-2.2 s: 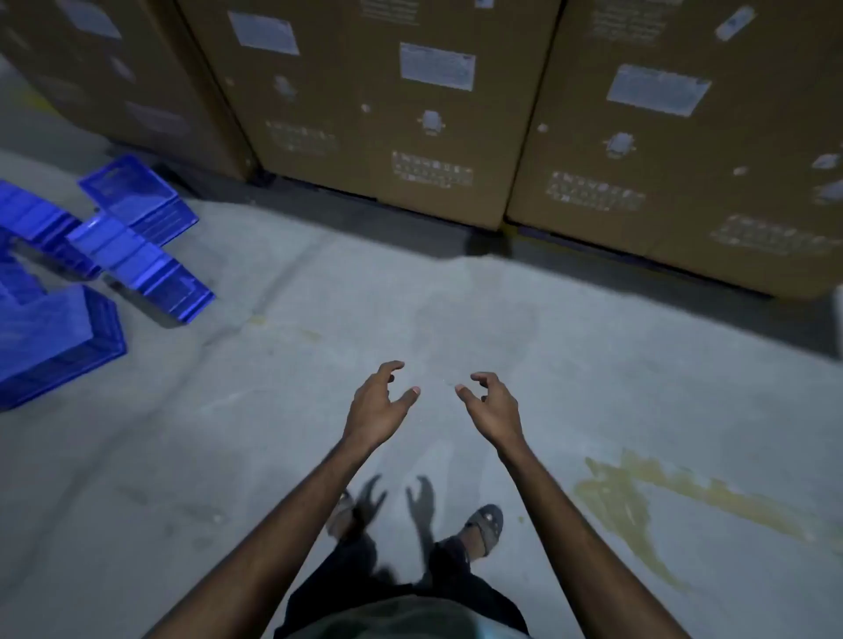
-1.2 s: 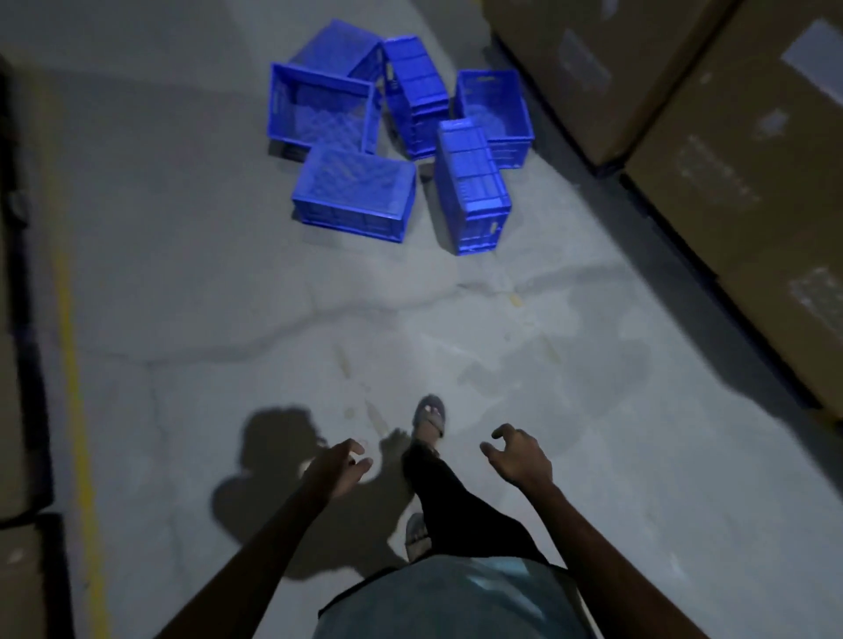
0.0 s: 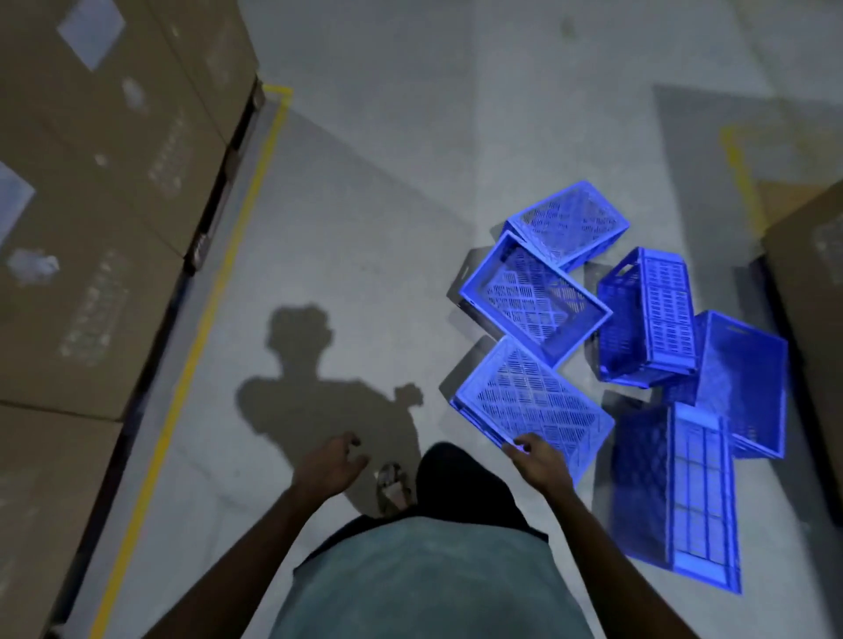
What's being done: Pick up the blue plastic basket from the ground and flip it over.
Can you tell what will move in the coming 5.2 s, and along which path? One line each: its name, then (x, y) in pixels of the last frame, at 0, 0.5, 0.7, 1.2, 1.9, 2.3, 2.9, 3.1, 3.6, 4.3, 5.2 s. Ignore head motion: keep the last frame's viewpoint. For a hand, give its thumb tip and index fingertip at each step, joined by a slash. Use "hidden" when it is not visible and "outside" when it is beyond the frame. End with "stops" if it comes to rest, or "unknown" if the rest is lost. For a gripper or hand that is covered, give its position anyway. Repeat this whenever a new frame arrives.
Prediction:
blue plastic basket: (566, 227) (566, 227) (566, 227) (566, 227) (566, 227) (566, 227) (566, 227) (566, 227) (566, 227) (571, 226) (577, 213)
left hand: (368, 454)/(357, 444) (336, 242)/(328, 247) (346, 150)/(336, 158) (424, 47)/(420, 49) outside (624, 0)/(618, 5) (662, 45)/(661, 47) (665, 77)/(664, 77) (609, 178)/(610, 181) (599, 201)/(610, 205) (610, 193)/(620, 200)
right hand: (502, 448)/(513, 453) (452, 254)/(462, 269) (451, 191)/(459, 201) (492, 82)/(495, 98) (582, 51)/(579, 68) (629, 52)/(624, 66) (594, 59)/(586, 68) (587, 87)/(579, 95) (549, 197)/(541, 205) (540, 227)/(521, 235) (545, 205)/(525, 211)

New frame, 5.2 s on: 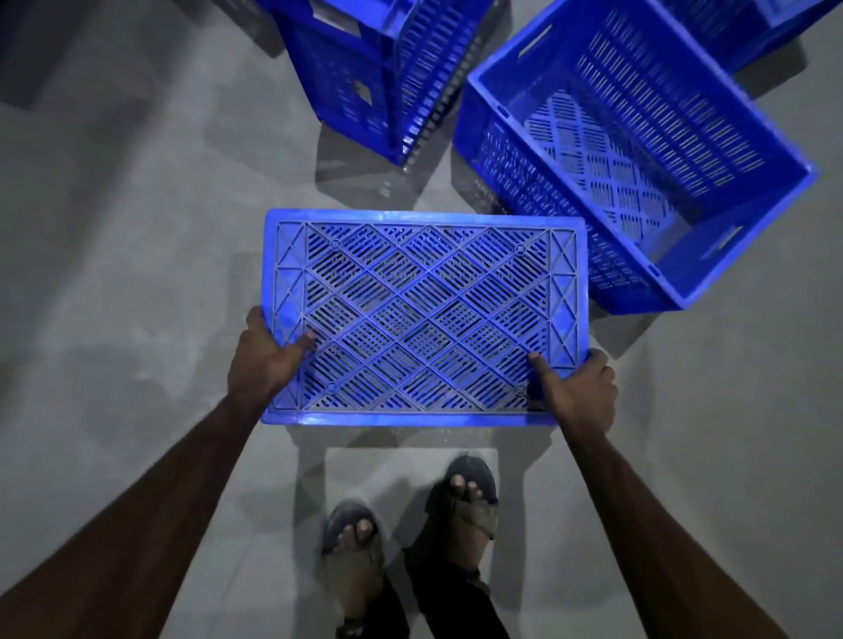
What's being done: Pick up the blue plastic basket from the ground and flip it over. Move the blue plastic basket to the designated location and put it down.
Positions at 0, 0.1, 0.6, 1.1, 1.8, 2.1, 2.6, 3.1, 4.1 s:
blue plastic basket: (425, 318) (423, 325) (419, 373) (417, 369) (391, 324) (395, 365) (388, 378) (394, 398) (391, 526)
left hand: (316, 331)/(272, 316) (312, 336)/(267, 321) (300, 372)/(262, 362) (305, 258)/(269, 290) (214, 387)/(171, 348) (216, 457)/(199, 430) (218, 330)/(171, 285) (342, 348)/(310, 323) outside
right hand: (533, 353)/(587, 356) (529, 364)/(582, 369) (528, 422)/(576, 424) (556, 291)/(582, 303) (560, 374)/(609, 340) (531, 459)/(584, 417) (564, 335)/(619, 283) (454, 330)/(475, 311) outside/(458, 629)

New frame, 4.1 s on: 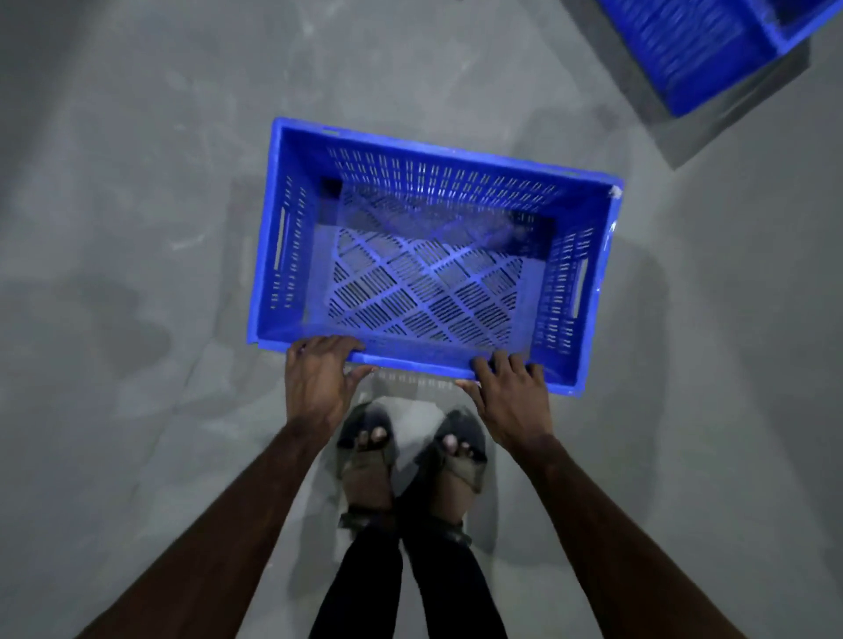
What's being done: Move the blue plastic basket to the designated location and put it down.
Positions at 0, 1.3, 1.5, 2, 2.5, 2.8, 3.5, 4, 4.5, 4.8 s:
blue plastic basket: (433, 261) (433, 256) (433, 258) (442, 288) (616, 529) hidden hidden hidden hidden hidden
left hand: (374, 368)/(359, 355) (269, 183)/(263, 155) (271, 190)/(256, 159) (259, 221)/(248, 186) outside unknown
right hand: (465, 377)/(489, 368) (607, 246)/(622, 224) (601, 249)/(620, 226) (621, 272)/(645, 244) outside unknown

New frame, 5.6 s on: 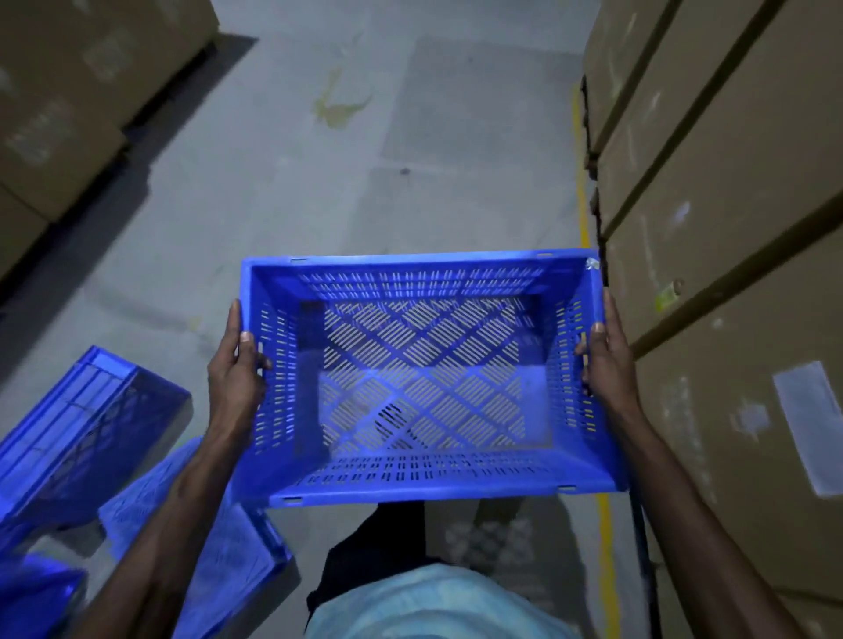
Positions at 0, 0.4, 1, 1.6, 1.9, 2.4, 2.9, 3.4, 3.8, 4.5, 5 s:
blue plastic basket: (425, 377) (360, 213) (283, 91) (204, 33) (176, 17) (168, 27) (195, 96) (210, 146) (212, 158) stops
left hand: (247, 332)/(235, 302) (206, 165)/(192, 143) (157, 38)/(142, 23) (94, 5)/outside outside outside (132, 87)/(119, 86) (163, 144)/(154, 148) (169, 160)/(159, 164) (175, 127)/(164, 135) (169, 14)/(169, 19)
right hand: (597, 323)/(606, 288) (473, 128)/(473, 98) (355, 5)/outside outside outside outside (188, 35)/(182, 32) (204, 94)/(199, 92) (207, 108)/(202, 105) (196, 88)/(201, 92) outside/(160, 14)

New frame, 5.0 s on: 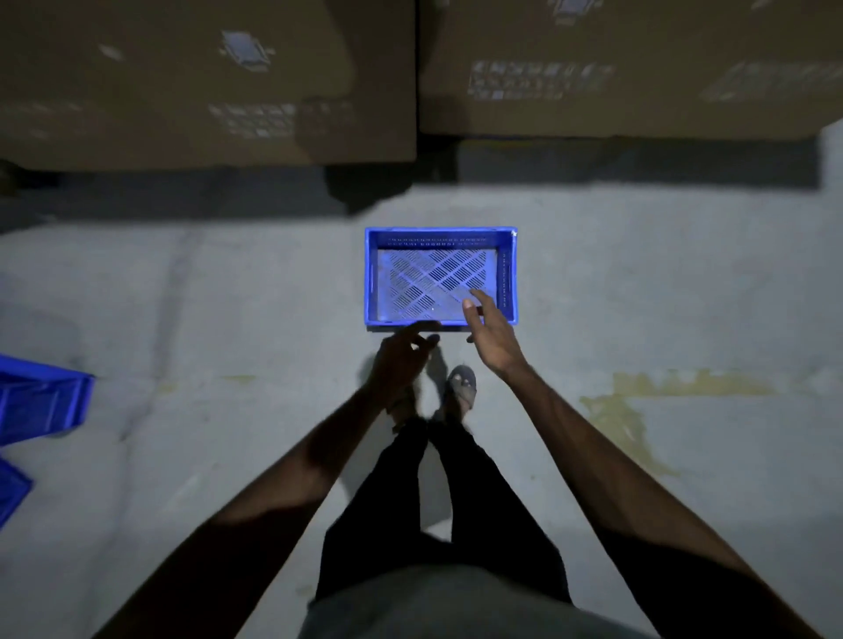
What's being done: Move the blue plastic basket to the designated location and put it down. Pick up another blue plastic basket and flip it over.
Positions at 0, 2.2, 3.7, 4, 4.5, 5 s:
left hand: (437, 342)/(439, 332) outside outside outside outside outside
right hand: (464, 298)/(468, 290) outside outside outside outside outside

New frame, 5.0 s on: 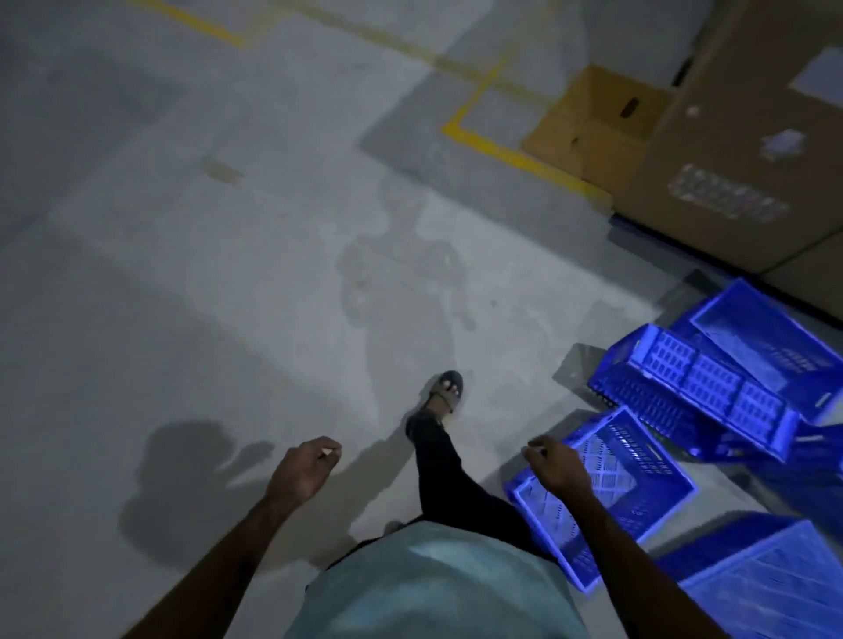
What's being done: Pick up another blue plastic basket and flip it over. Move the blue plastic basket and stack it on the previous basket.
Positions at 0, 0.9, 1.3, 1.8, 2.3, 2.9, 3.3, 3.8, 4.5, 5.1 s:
blue plastic basket: (602, 495) (602, 495) (602, 495) (602, 495) (602, 495) (604, 492) (558, 452) (554, 437) stops
left hand: (336, 456)/(339, 460) (523, 173)/(520, 183) (610, 178)/(607, 179) (640, 321)/(632, 323) (598, 432)/(593, 429) (582, 436)/(581, 439) (533, 401)/(535, 407) (559, 404)/(563, 408) (606, 400)/(618, 405) (608, 401)/(617, 406)
right hand: (525, 452)/(530, 453) (584, 272)/(584, 282) (625, 267)/(620, 282) (597, 387)/(587, 392) (569, 461)/(562, 469) (562, 454)/(560, 461) (514, 422)/(517, 427) (530, 450)/(529, 450) (520, 504)/(526, 518) (518, 506)/(519, 524)

